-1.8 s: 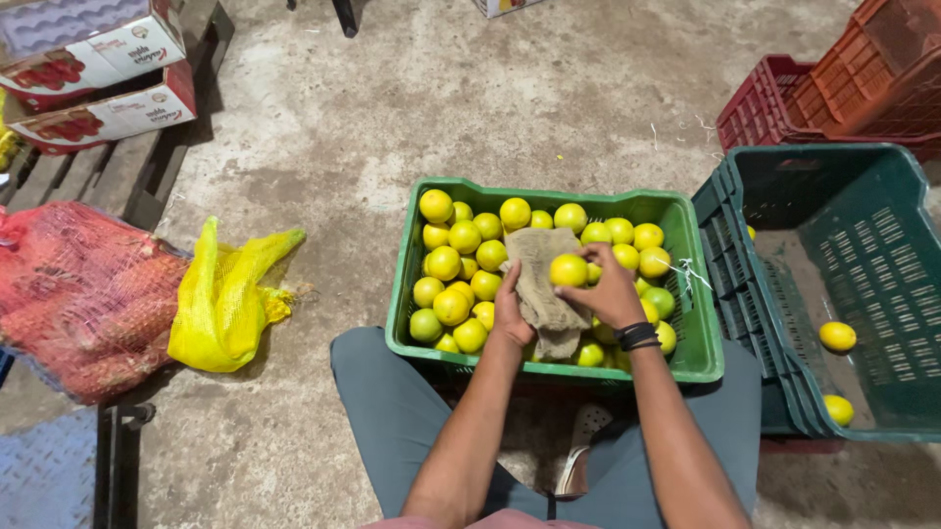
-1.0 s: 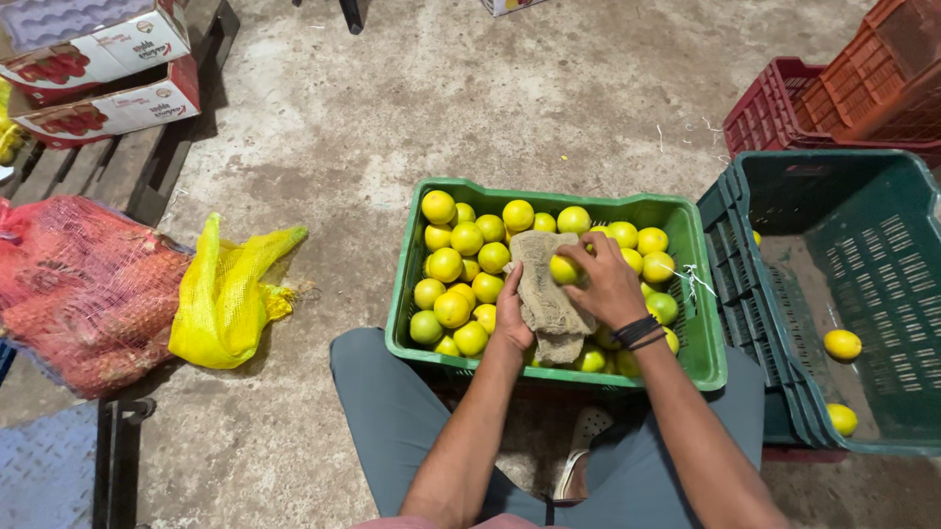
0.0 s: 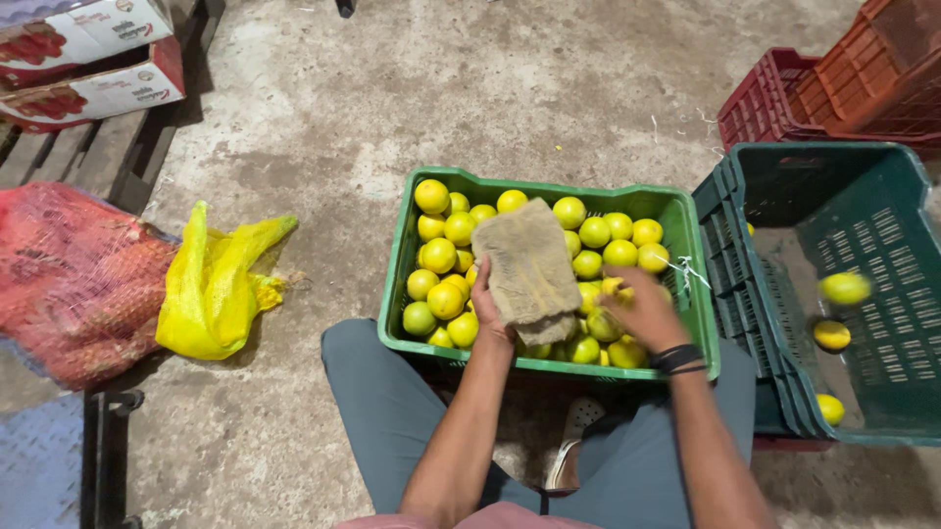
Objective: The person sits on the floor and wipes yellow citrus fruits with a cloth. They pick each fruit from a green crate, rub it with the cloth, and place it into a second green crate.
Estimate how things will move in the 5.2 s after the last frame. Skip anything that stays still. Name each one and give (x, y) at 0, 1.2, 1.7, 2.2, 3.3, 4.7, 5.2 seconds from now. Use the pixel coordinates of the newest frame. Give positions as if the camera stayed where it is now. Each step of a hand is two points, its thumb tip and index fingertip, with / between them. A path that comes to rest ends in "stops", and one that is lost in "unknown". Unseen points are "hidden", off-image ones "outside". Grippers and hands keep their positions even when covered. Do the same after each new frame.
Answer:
yellow-green citrus fruit: (617, 291) (541, 266) (544, 260) (544, 268) (546, 270) (542, 276) (551, 258)
left hand: (485, 258)/(516, 242) (504, 253)/(527, 245) (499, 256)/(523, 244) (498, 260)/(522, 248) (501, 255)/(525, 242) stops
right hand: (603, 302)/(610, 274) (534, 287)/(545, 247) (535, 281)/(549, 244) (533, 283)/(550, 248) (543, 289)/(546, 250) (538, 292)/(537, 248) (540, 280)/(556, 235)

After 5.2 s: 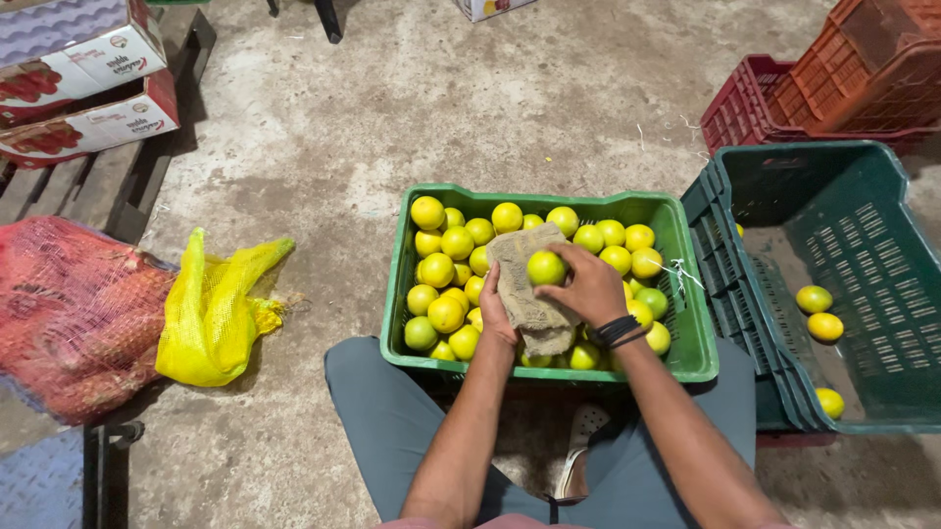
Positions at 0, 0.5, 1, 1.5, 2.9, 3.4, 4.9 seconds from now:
yellow-green citrus fruit: (545, 269) (552, 265) (549, 260) (545, 260) (535, 292) (534, 288) (549, 266)
left hand: (496, 265)/(520, 251) (499, 265)/(523, 252) (498, 262)/(524, 251) (497, 265)/(524, 254) (503, 267)/(533, 260) (501, 266)/(530, 257) (509, 269)/(540, 262)
right hand: (535, 291)/(549, 246) (539, 285)/(556, 247) (537, 287)/(544, 243) (537, 283)/(544, 243) (540, 306)/(530, 269) (538, 302)/(526, 265) (542, 296)/(542, 249)

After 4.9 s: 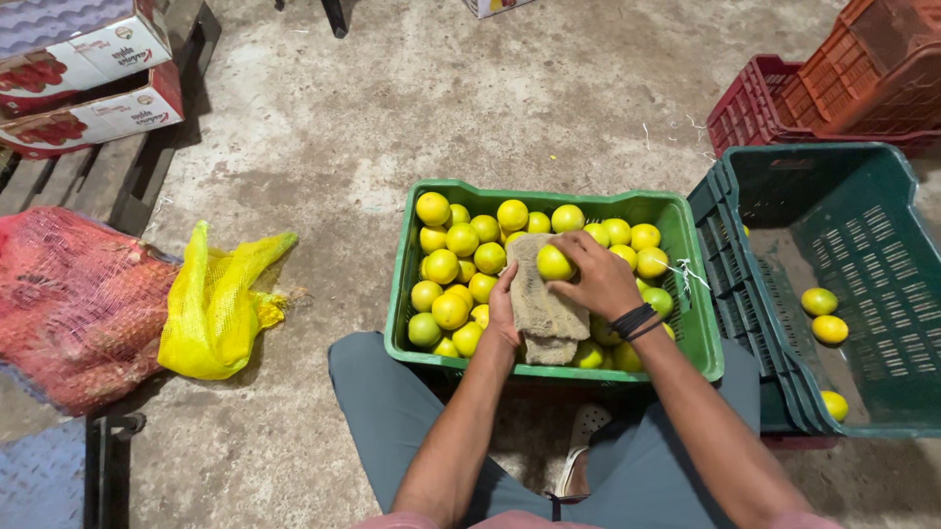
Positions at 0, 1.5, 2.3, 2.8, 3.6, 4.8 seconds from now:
yellow-green citrus fruit: (556, 262) (547, 281) (541, 290) (540, 289) (551, 287) (553, 291)
right hand: (548, 292)/(549, 245) (542, 301)/(547, 257) (544, 302)/(533, 265) (547, 305)/(540, 258) (542, 304)/(536, 263) (544, 308)/(533, 266)

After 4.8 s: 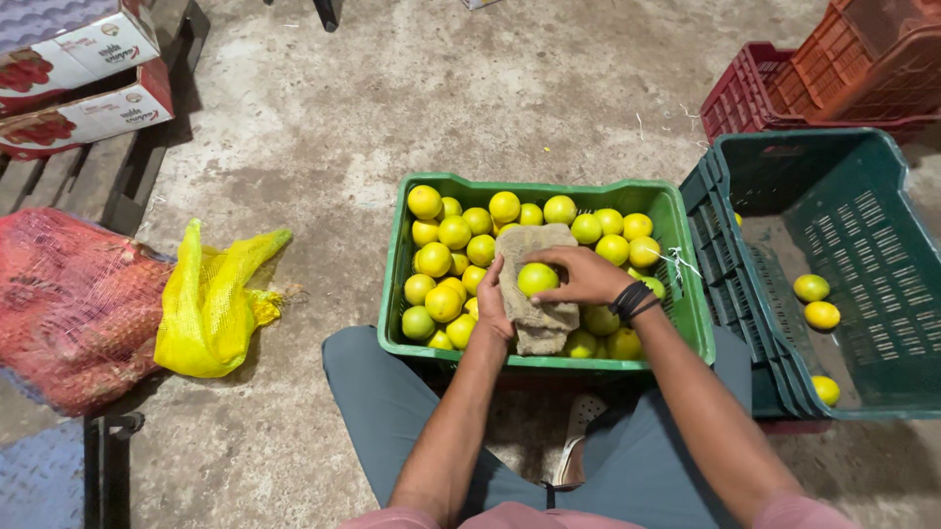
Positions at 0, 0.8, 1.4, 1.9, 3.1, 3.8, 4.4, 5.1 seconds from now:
beige burlap cloth: (535, 297) (519, 273) (495, 266) (510, 272) (517, 275) (512, 275) (511, 275) (524, 275)
yellow-green citrus fruit: (537, 281) (757, 221) stops
yellow-green citrus fruit: hidden hidden hidden (563, 314) (521, 281) (519, 277) (515, 283) (529, 284)
left hand: (501, 257)/(532, 249) (489, 258)/(507, 242) (450, 264)/(471, 243) (480, 261)/(497, 249) (495, 259)/(521, 254) (483, 255)/(509, 247) (485, 258)/(511, 250) (498, 253)/(533, 250)
right hand: (537, 300)/(526, 258) (619, 257)/(631, 232) (541, 320)/(551, 288) (564, 333)/(563, 298) (521, 294)/(532, 261) (514, 288)/(526, 255) (511, 300)/(521, 261) (529, 286)/(530, 265)

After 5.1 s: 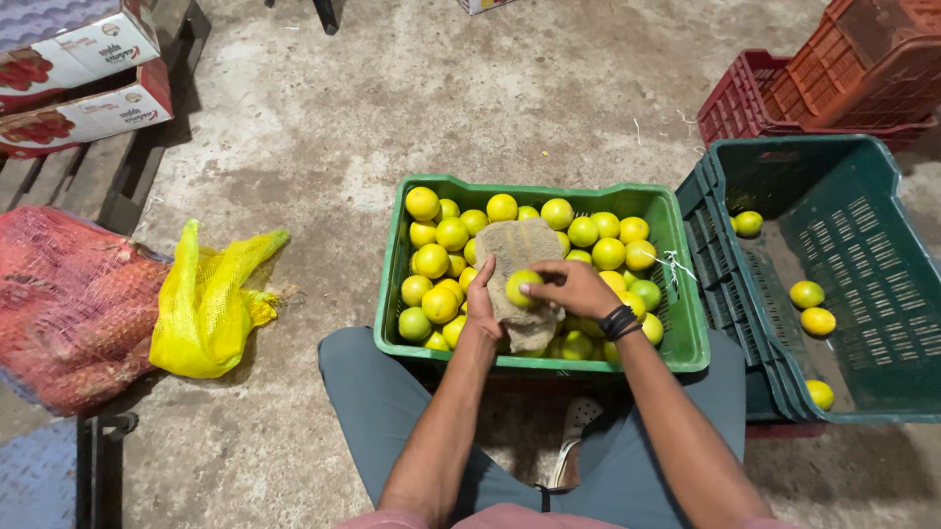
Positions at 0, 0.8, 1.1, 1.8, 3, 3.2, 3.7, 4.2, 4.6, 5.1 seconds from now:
yellow-green citrus fruit: (523, 288) (515, 269) (523, 262) (515, 284) (514, 284) (526, 272) (521, 271) (520, 259) (522, 272) (526, 249)
right hand: (523, 290)/(525, 270) (514, 289)/(524, 255) (515, 282)/(528, 243) (514, 288)/(522, 269) (507, 296)/(509, 258) (510, 287)/(516, 247) (518, 286)/(513, 249) (521, 281)/(521, 240) (521, 293)/(517, 251) (518, 281)/(524, 232)

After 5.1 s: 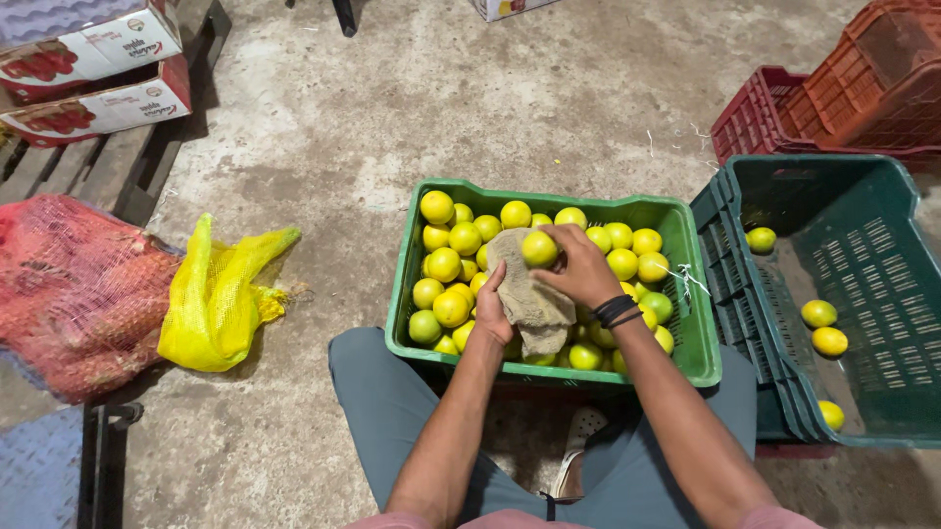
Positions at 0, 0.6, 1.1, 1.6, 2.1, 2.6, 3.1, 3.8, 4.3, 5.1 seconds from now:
yellow-green citrus fruit: (540, 250) (536, 280) (535, 277) (540, 259) (533, 265) (532, 281) (532, 291) (542, 264) (620, 236) (821, 298)
left hand: (502, 262)/(528, 255) (503, 264)/(532, 258) (502, 265)/(530, 260) (501, 264)/(527, 256) (499, 264)/(526, 257) (501, 266)/(528, 259) (502, 265)/(529, 260) (503, 264)/(528, 256) (501, 263)/(527, 258) (483, 262)/(505, 249)
right hand: (530, 281)/(538, 232) (533, 296)/(535, 260) (533, 296)/(525, 252) (537, 285)/(530, 243) (527, 286)/(534, 250) (535, 302)/(519, 260) (533, 308)/(517, 272) (532, 291)/(538, 250) (610, 254)/(627, 221) (566, 300)/(579, 260)

